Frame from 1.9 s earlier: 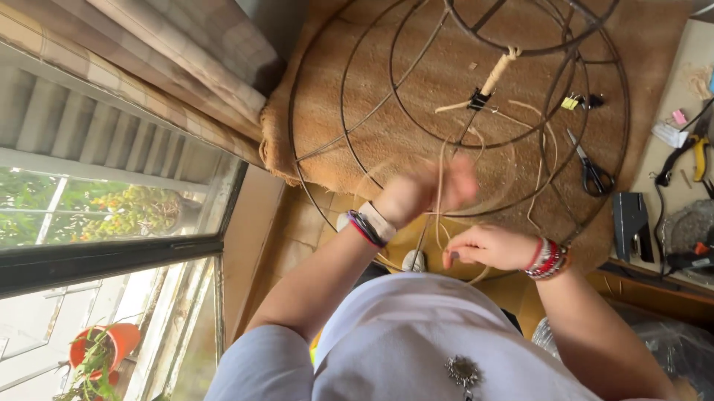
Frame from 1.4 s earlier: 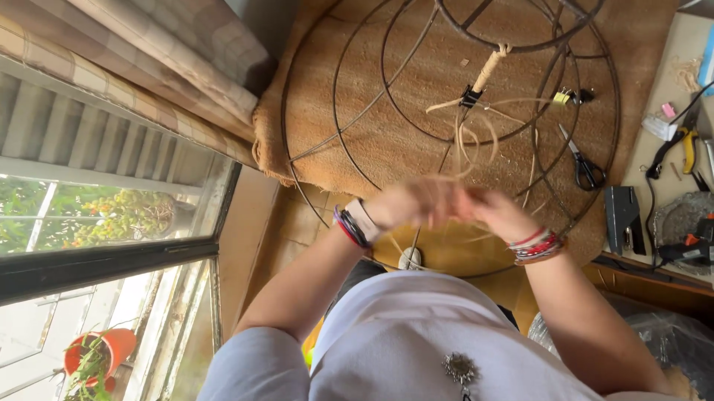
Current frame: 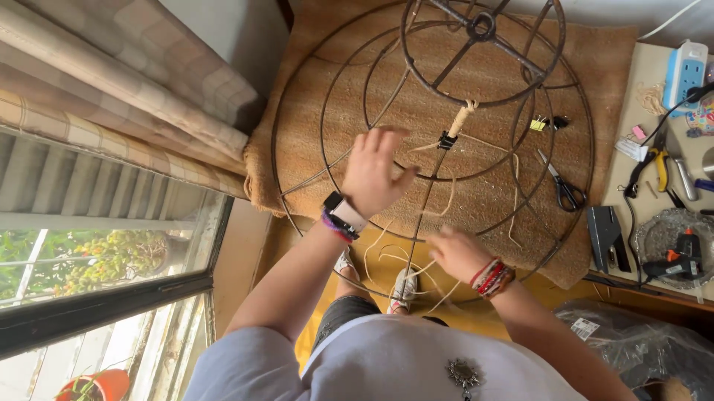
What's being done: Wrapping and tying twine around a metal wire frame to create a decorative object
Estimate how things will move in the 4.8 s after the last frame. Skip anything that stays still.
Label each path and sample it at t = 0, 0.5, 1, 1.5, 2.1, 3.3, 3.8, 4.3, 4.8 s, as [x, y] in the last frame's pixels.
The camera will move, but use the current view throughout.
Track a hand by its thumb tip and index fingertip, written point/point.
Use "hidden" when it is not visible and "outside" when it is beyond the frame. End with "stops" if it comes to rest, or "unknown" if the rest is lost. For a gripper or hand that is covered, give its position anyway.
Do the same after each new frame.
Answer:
long beige twine: [430, 213] [480, 183] [438, 212] [449, 198] [445, 182] [423, 213] [407, 214] [410, 199] [340, 171]
left hand: [411, 169]/[409, 138] [385, 184]/[401, 191] [450, 268]/[455, 275] [455, 283]/[438, 285] [442, 288]/[428, 298] [413, 271]/[413, 269] [404, 263]/[391, 264] [397, 221]/[393, 207] [427, 152]/[430, 138]
right hand: [431, 250]/[427, 243] [494, 206]/[488, 235] [449, 229]/[429, 232] [452, 222]/[434, 222] [472, 205]/[439, 204] [463, 213]/[431, 221] [449, 221]/[427, 223] [453, 188]/[449, 172] [467, 147]/[467, 137]

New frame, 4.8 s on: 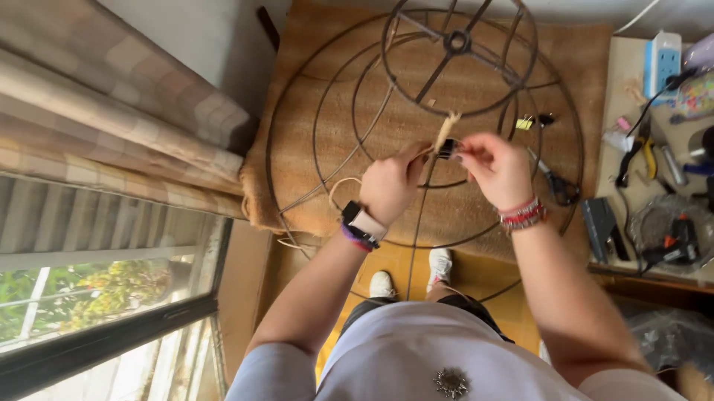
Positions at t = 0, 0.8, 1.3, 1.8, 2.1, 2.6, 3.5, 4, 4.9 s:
long beige twine: [340, 184] [450, 216] [474, 225] [445, 183] [435, 221] [433, 219] [407, 174] [418, 160] [457, 216]
large black binder clip: [448, 148] [497, 111] stops
left hand: [424, 161]/[426, 147] [439, 237]/[443, 232] [451, 162]/[464, 135] [436, 198]/[424, 211] [385, 188]/[386, 193] [408, 178]/[429, 160] [306, 215]/[294, 212] [289, 160]/[294, 154] [426, 177]/[431, 170]
right hand: [462, 153]/[462, 145] [444, 169]/[427, 157] [488, 145]/[484, 152] [462, 168]/[456, 167] [446, 159]/[433, 160] [450, 159]/[442, 162] stops

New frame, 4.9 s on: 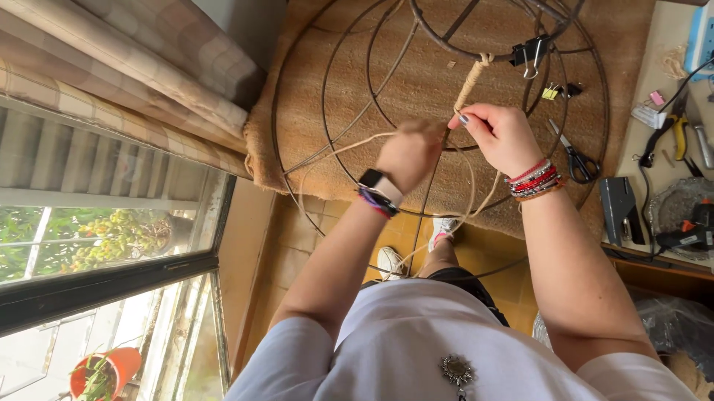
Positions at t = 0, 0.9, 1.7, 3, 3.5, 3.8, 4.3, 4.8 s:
long beige twine: [469, 184] [473, 177] [439, 153] [440, 154] [452, 168] [405, 139] [406, 143] [431, 152]
left hand: [437, 143]/[444, 135] [440, 114]/[458, 88] [407, 169]/[396, 171] [395, 139]/[397, 101] [454, 123]/[471, 105] [438, 185]/[440, 188] [244, 166]/[245, 188] [386, 120]/[397, 115]
right hand: [466, 118]/[456, 124] [486, 100]/[488, 105] [454, 134]/[439, 128] [464, 130]/[453, 137] [465, 102]/[464, 102] [457, 152]/[444, 134] [460, 129]/[451, 137] [463, 129]/[456, 134]

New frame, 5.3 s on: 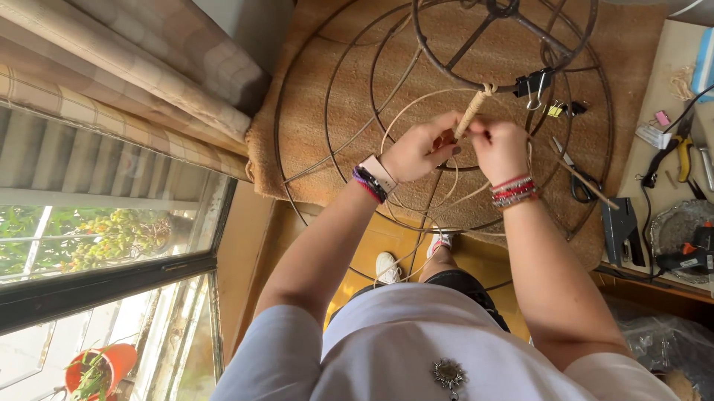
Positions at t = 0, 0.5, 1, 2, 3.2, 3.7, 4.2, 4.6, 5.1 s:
long beige twine: [446, 184] [414, 158] [420, 180] [418, 174] [433, 176] [445, 190] [428, 175] [432, 180] [449, 174]
left hand: [463, 146]/[472, 130] [443, 233]/[435, 233] [332, 197]/[323, 196] [429, 247]/[419, 249] [424, 217]/[444, 225] [459, 149]/[468, 127] [448, 240]/[440, 243] [366, 262]/[374, 268] [423, 135]/[420, 141]
right hand: [470, 125]/[468, 128] [453, 164]/[440, 151] [458, 155]/[453, 156] [450, 165]/[435, 157] [456, 155]/[452, 159] [459, 123]/[472, 134] [452, 167]/[437, 150] [458, 155]/[451, 160] [458, 157]/[452, 160]

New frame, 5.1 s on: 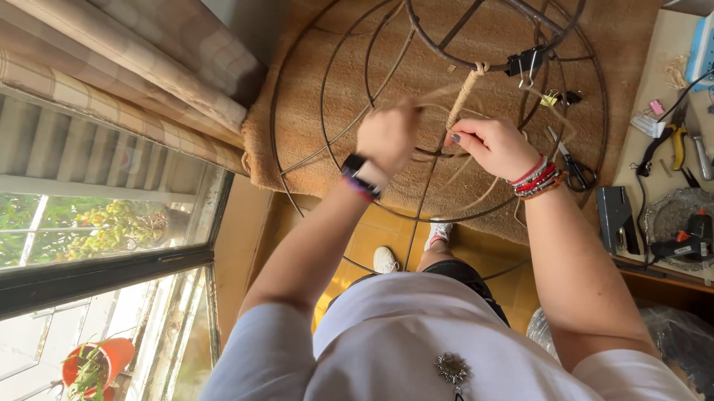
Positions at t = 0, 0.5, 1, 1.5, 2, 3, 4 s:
long beige twine: [446, 154] [435, 165] [451, 174] [428, 155] [449, 152] [430, 157] [452, 149]
left hand: [421, 114]/[418, 121] [432, 212]/[394, 236] [433, 135]/[431, 134] [381, 232]/[375, 241] [468, 119]/[461, 71] [437, 189]/[448, 184] [442, 133]/[447, 116]
right hand: [455, 137]/[449, 140] [472, 140]/[465, 145] [458, 115]/[463, 111] [450, 132]/[444, 135] [460, 132]/[454, 134] [457, 133]/[452, 137] [459, 107]/[469, 117]

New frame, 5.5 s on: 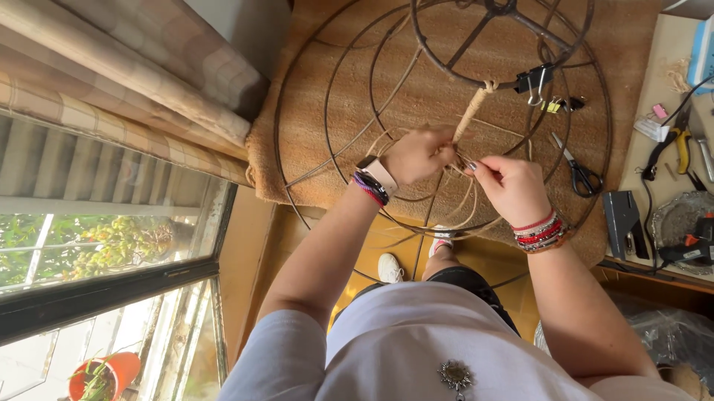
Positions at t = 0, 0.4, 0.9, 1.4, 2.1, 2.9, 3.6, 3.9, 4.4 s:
long beige twine: [457, 173] [452, 162] [452, 163] [452, 175] [448, 168] [458, 164] [447, 162] [452, 163] [455, 165]
left hand: [453, 153]/[455, 147] [432, 144]/[427, 149] [402, 173]/[386, 153] [453, 153]/[465, 131] [434, 237]/[434, 238] [452, 165]/[463, 135] [473, 278]/[479, 273] [441, 185]/[454, 174] [450, 160]/[465, 132]
right hand: [475, 165]/[474, 172] [480, 163]/[482, 142] [478, 160]/[477, 166] [465, 136]/[465, 138] [477, 170]/[470, 164] [466, 133]/[470, 138] [482, 182]/[471, 163] [487, 164]/[489, 170] [464, 133]/[464, 134]

